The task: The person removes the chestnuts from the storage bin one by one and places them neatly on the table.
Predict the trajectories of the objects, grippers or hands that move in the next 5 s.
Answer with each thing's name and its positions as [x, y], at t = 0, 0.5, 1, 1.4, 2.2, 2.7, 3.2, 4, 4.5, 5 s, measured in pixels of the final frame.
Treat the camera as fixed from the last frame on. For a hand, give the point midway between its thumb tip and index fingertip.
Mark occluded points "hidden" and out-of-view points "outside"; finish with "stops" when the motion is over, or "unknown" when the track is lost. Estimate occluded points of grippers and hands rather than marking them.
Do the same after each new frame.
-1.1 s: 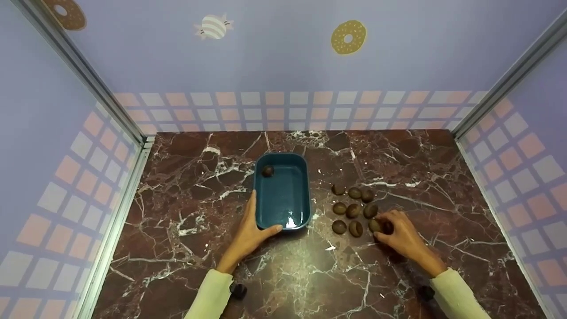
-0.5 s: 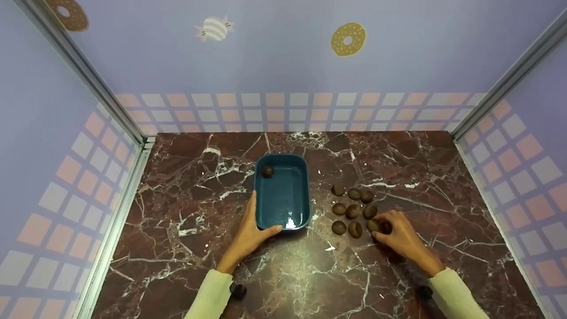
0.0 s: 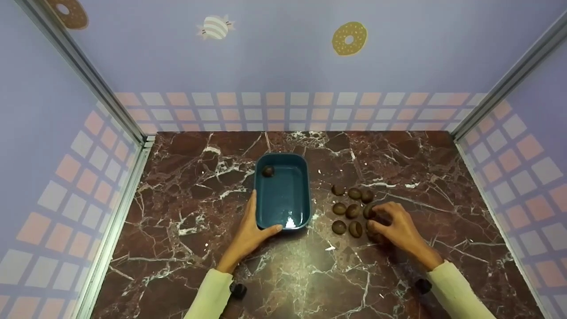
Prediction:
dark brown chestnut: [268, 171] [268, 171] [268, 171] [268, 171] [268, 171] [268, 171] [269, 170] [269, 178] [270, 180] [280, 181]
right hand: [367, 213] [345, 198] [318, 180] [300, 173] [274, 167] [265, 168] [264, 168] [261, 178] [263, 179] [273, 180]

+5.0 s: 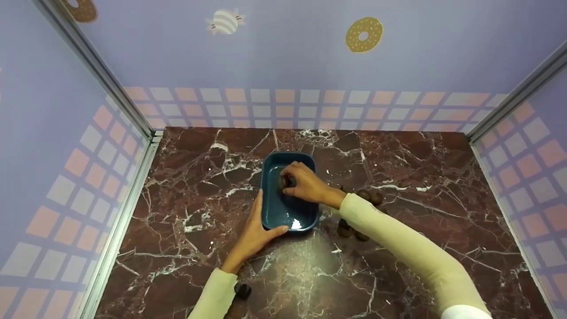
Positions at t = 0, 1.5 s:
dark brown chestnut: [287, 181] [348, 186]
right hand: [280, 180] [336, 182]

